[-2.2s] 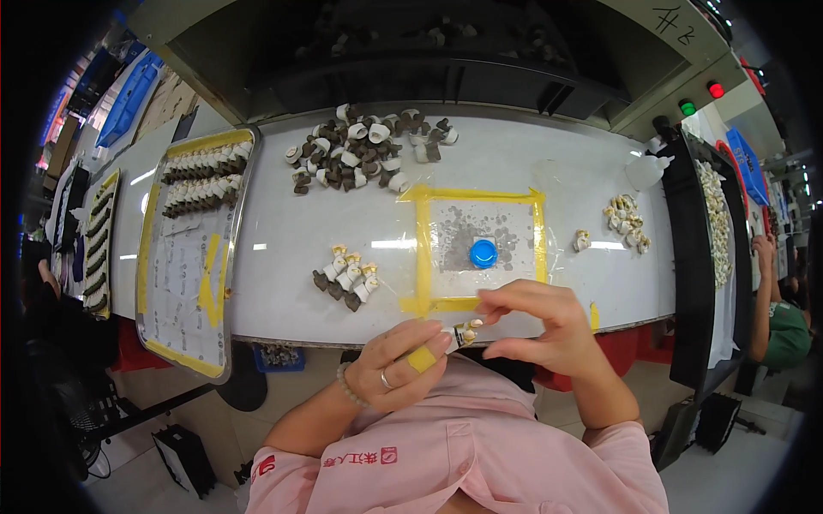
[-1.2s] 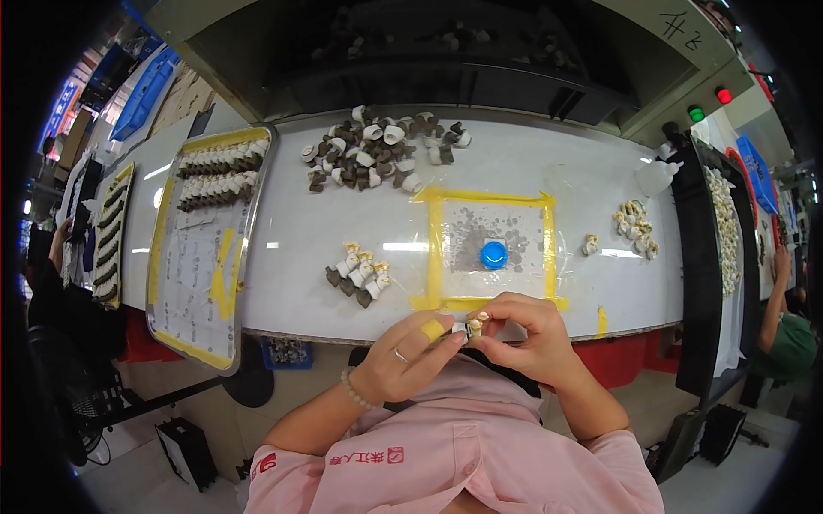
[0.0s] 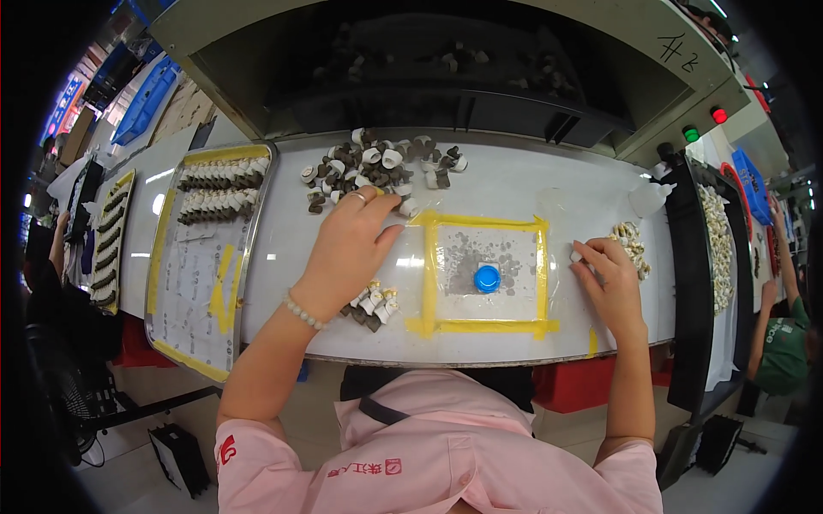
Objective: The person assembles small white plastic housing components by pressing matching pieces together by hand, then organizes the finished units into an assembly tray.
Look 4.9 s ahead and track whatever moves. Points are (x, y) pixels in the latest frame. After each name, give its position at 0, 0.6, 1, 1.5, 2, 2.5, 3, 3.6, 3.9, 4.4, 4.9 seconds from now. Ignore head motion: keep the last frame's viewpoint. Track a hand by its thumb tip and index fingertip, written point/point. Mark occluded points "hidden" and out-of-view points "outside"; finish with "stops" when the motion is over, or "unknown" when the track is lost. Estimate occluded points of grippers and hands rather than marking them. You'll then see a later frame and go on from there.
row of white and brown figurines: (372, 306) (372, 306) (372, 306) (372, 306) (372, 306) (372, 306) (371, 302) (377, 303) (381, 303) (381, 297) (288, 267)
brown and white figurine base: hidden (404, 240) (430, 286) (463, 322) (466, 324) (463, 335) (398, 329) hidden hidden hidden hidden
white and yellow figurine top: (577, 254) (491, 277) (484, 276) (493, 300) (478, 322) (479, 335) (404, 320) hidden hidden hidden hidden
left hand: (390, 229)/(393, 199) (406, 257)/(402, 229) (433, 307)/(432, 262) (449, 334)/(456, 308) (451, 332)/(460, 309) (449, 362)/(442, 320) (374, 326)/(361, 285) (408, 340)/(379, 297) (405, 336)/(379, 295) (401, 332)/(374, 290) (311, 301)/(271, 267)
right hand: (578, 269)/(579, 248) (503, 288)/(494, 274) (495, 285)/(483, 270) (504, 311)/(492, 286) (488, 335)/(475, 309) (492, 343)/(476, 323) (426, 332)/(411, 323) (420, 332)/(422, 320) (420, 330)/(422, 318) (424, 327)/(420, 316) (426, 325)/(422, 314)

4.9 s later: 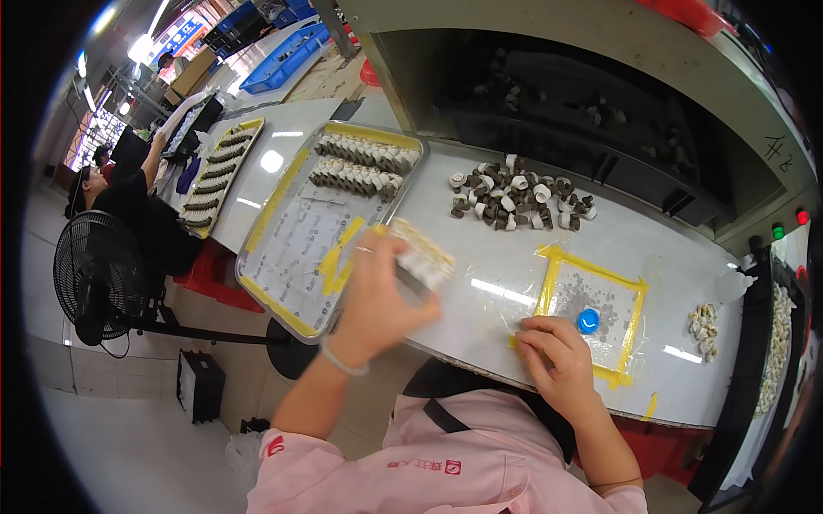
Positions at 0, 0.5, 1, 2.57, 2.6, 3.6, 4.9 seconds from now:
row of white and brown figurines: (419, 257) (360, 209) stops
brown and white figurine base: hidden hidden hidden (544, 339) (547, 339) (560, 337) (482, 311)
white and yellow figurine top: hidden hidden hidden (640, 324) (635, 322) (590, 325) (491, 298)
left hand: (426, 294)/(401, 251) (373, 220)/(343, 205) (460, 231)/(452, 195) (531, 358)/(540, 326) (532, 360)/(542, 328) (542, 346)/(554, 326) (469, 323)/(475, 301)
right hand: (523, 347)/(524, 336) (519, 347)/(520, 338) (611, 348)/(616, 336) (641, 337)/(643, 316) (638, 335)/(640, 315) (590, 337)/(592, 318) (689, 341)/(694, 327)

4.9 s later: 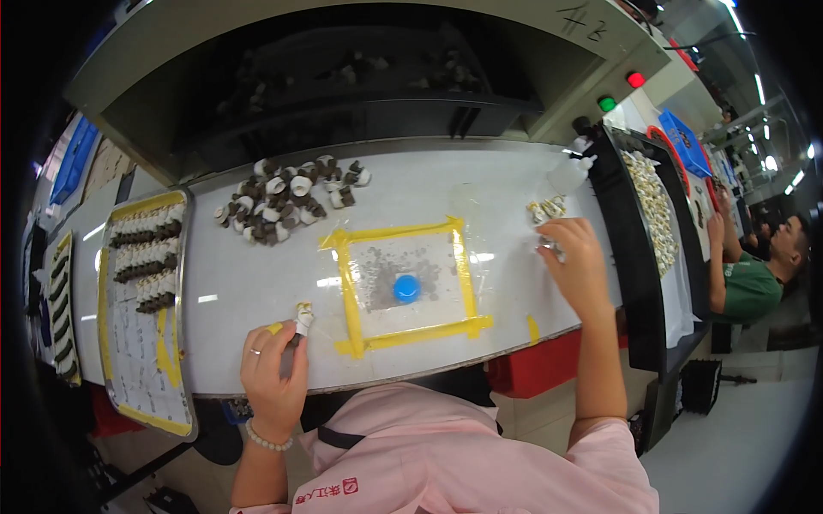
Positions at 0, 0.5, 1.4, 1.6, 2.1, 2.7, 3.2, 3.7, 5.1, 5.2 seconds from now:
brown and white figurine base: hidden hidden (289, 267) (300, 286) (381, 329) (388, 330) (292, 315) (285, 314) (288, 325) (288, 325)
white and yellow figurine top: (548, 244) (456, 277) (410, 283) (414, 285) (418, 308) (402, 330) (305, 303) (288, 298) (290, 306) (290, 306)
brown and white figurine base: hidden hidden hidden hidden hidden hidden hidden hidden (264, 255) (267, 280)
white and yellow figurine top: hidden hidden hidden hidden hidden hidden hidden (519, 239) (411, 284) (412, 285)
left hand: (300, 347)/(289, 326) (293, 254)/(284, 229) (294, 276)/(283, 259) (314, 300)/(304, 276) (375, 342)/(377, 314) (384, 349)/(378, 322) (305, 339)/(289, 314) (290, 333)/(284, 322) (259, 295)/(266, 271) (261, 298)/(263, 272)
right hand: (544, 250)/(543, 234) (469, 287)/(458, 268) (422, 295)/(414, 287) (426, 293)/(414, 278) (426, 317)/(412, 295) (408, 340)/(395, 321) (494, 253)/(490, 234) (526, 244)/(516, 229) (423, 294)/(418, 282) (423, 293)/(420, 283)

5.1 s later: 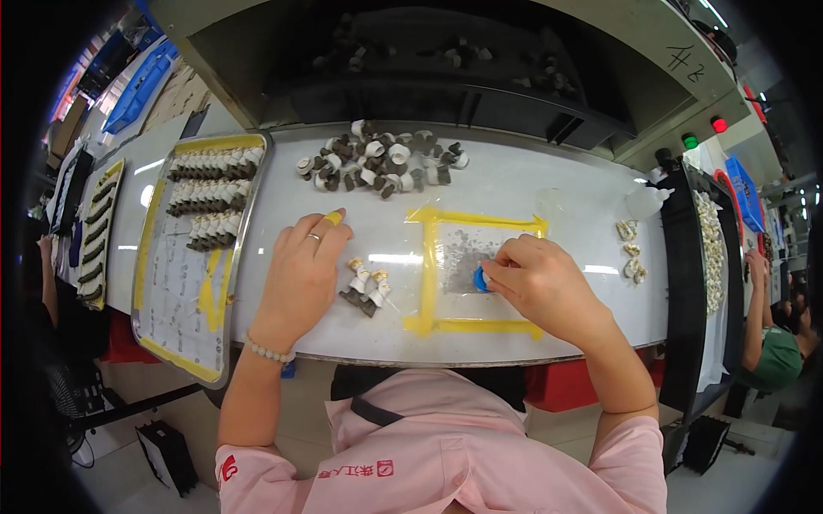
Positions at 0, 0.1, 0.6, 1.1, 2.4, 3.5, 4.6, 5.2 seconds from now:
brown and white figurine base: (341, 216) (340, 242) (361, 268) (448, 324) hidden hidden hidden hidden
white and yellow figurine top: (486, 274) (486, 275) (496, 277) (477, 317) hidden hidden hidden hidden
small bunch of white and brown figurines: hidden hidden hidden hidden (362, 282) (155, 209) hidden hidden
left hand: (326, 255)/(341, 232) (328, 258)/(338, 232) (366, 288)/(358, 256) (439, 336)/(446, 306) (365, 311)/(344, 278) (165, 210)/(153, 206) (168, 199)/(154, 191) (382, 311)/(360, 266)
right hand: (495, 286)/(493, 273) (495, 285)/(495, 275) (501, 291)/(493, 269) (482, 329)/(473, 302) (411, 311)/(383, 292) (404, 306)/(388, 284) (479, 298)/(470, 271) (628, 194)/(637, 183)

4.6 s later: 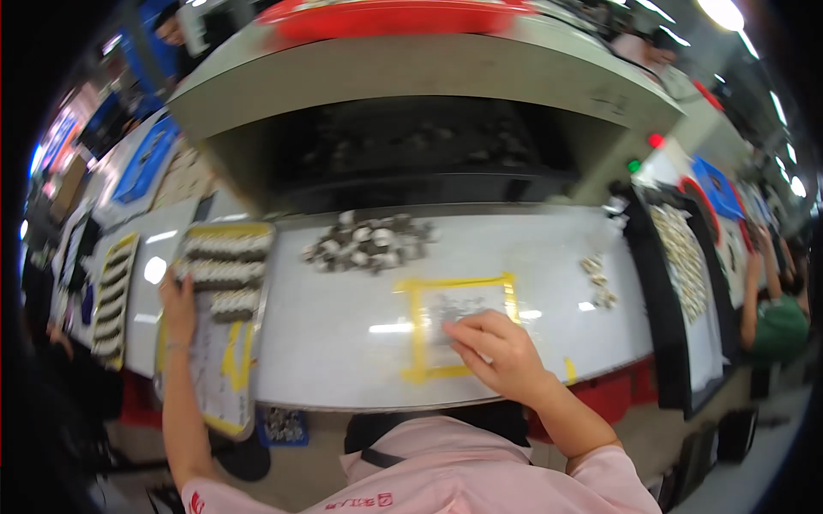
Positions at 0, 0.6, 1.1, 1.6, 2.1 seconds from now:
translucent glue squeeze bottle: (604, 233) (602, 230) (564, 308) (518, 332) (515, 328)
left hand: (186, 275)/(172, 266) (385, 367)/(363, 331) (401, 358)/(375, 326) (401, 358)/(380, 332) (402, 358)/(380, 332)
right hand: (463, 346)/(451, 325) (594, 231)/(601, 218) (552, 315)/(550, 299) (509, 347)/(521, 318) (509, 344)/(523, 323)

